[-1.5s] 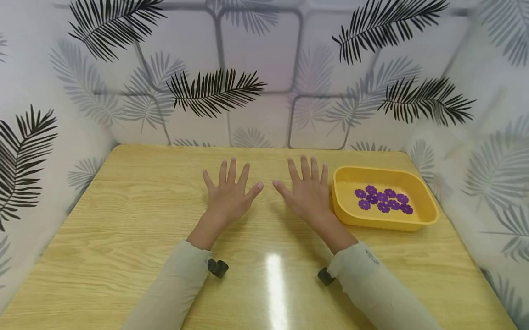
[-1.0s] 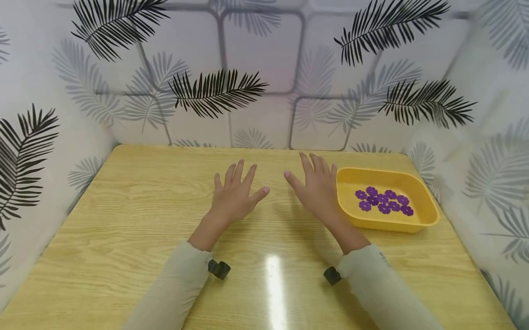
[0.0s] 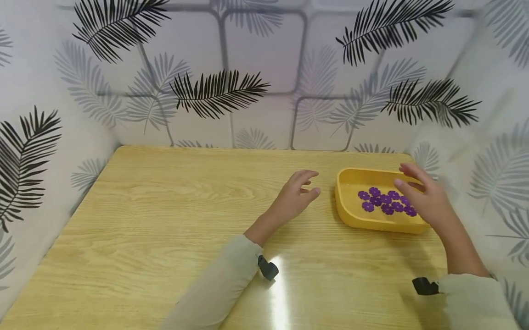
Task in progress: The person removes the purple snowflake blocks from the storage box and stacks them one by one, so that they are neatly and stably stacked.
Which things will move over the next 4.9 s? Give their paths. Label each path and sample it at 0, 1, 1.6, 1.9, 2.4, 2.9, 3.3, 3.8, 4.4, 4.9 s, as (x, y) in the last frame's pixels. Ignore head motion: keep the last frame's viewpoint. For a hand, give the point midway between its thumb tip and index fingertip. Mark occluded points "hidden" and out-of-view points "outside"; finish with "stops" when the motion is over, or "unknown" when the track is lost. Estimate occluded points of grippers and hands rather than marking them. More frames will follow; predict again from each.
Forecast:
yellow plastic storage box: (388, 201) (388, 201) (389, 201) (387, 201) (377, 204) (358, 204) (342, 205) (322, 204) (299, 205) (287, 204)
left hand: (317, 180) (336, 191) (339, 193) (337, 192) (327, 194) (308, 193) (294, 194) (275, 194) (255, 197) (243, 197)
right hand: (390, 171) (424, 191) (422, 195) (421, 195) (413, 199) (394, 200) (380, 200) (363, 199) (343, 198) (331, 198)

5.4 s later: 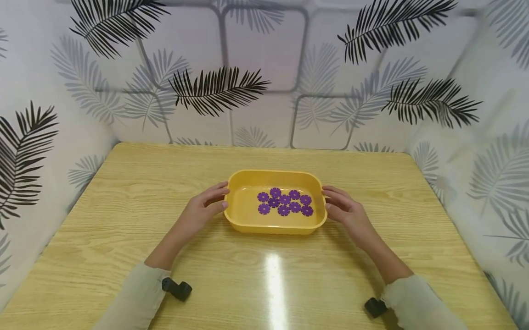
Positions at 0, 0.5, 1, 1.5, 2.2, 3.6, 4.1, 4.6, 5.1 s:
left hand: (233, 194) (230, 193) (229, 190) (252, 180) (263, 185) (263, 195) (265, 190) stops

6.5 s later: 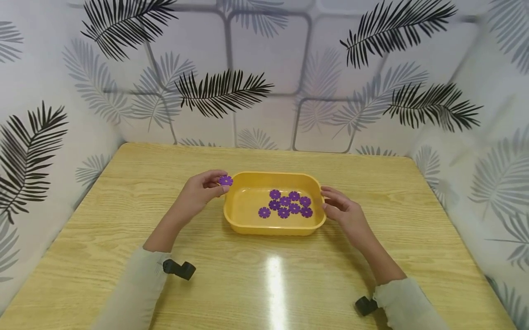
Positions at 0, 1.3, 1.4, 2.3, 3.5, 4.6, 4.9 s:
purple snowflake block: (226, 181) (199, 205) stops
left hand: (234, 180) (208, 202) (209, 203) (214, 189) (266, 201) (268, 210) (269, 210)

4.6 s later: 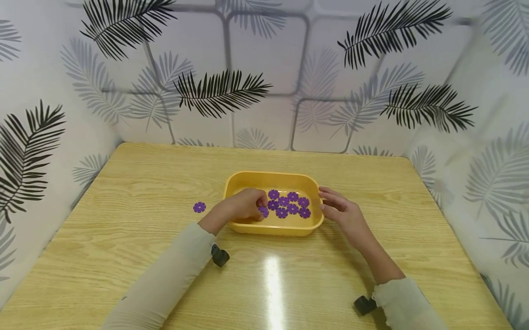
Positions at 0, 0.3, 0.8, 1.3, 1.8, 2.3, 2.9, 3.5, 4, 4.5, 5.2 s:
purple snowflake block: (263, 212) (262, 210) (263, 207) (267, 198) (259, 188) (238, 187) (212, 193) (197, 202) (199, 204) stops
left hand: (266, 210) (267, 210) (269, 208) (271, 200) (264, 189) (247, 187) (222, 193) (208, 201) stops

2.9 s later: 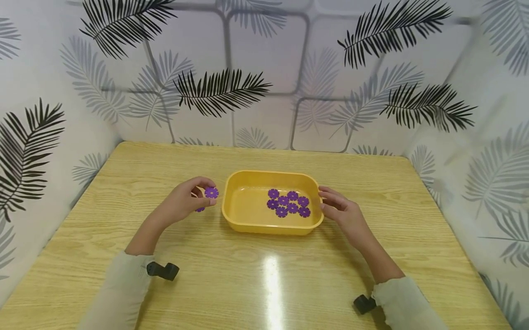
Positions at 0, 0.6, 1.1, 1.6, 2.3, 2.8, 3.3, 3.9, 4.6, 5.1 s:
purple snowflake block: (212, 192) (197, 201) (198, 204) stops
left hand: (221, 192) (208, 200) (208, 202) (209, 203) (209, 202) (209, 202) (208, 200) (238, 183) (267, 188) (275, 197)

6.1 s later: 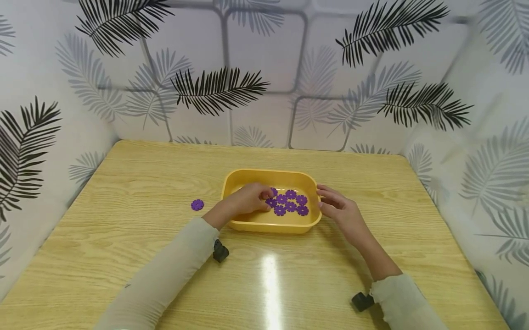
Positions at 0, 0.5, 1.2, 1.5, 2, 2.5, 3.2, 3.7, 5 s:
dark purple snowflake block: (271, 203) (271, 204) (272, 203) (271, 202) (271, 201) (272, 189) (252, 186) (226, 188) (196, 202)
left hand: (273, 200) (273, 202) (273, 200) (274, 200) (275, 200) (275, 191) (257, 187) (233, 188) (206, 199)

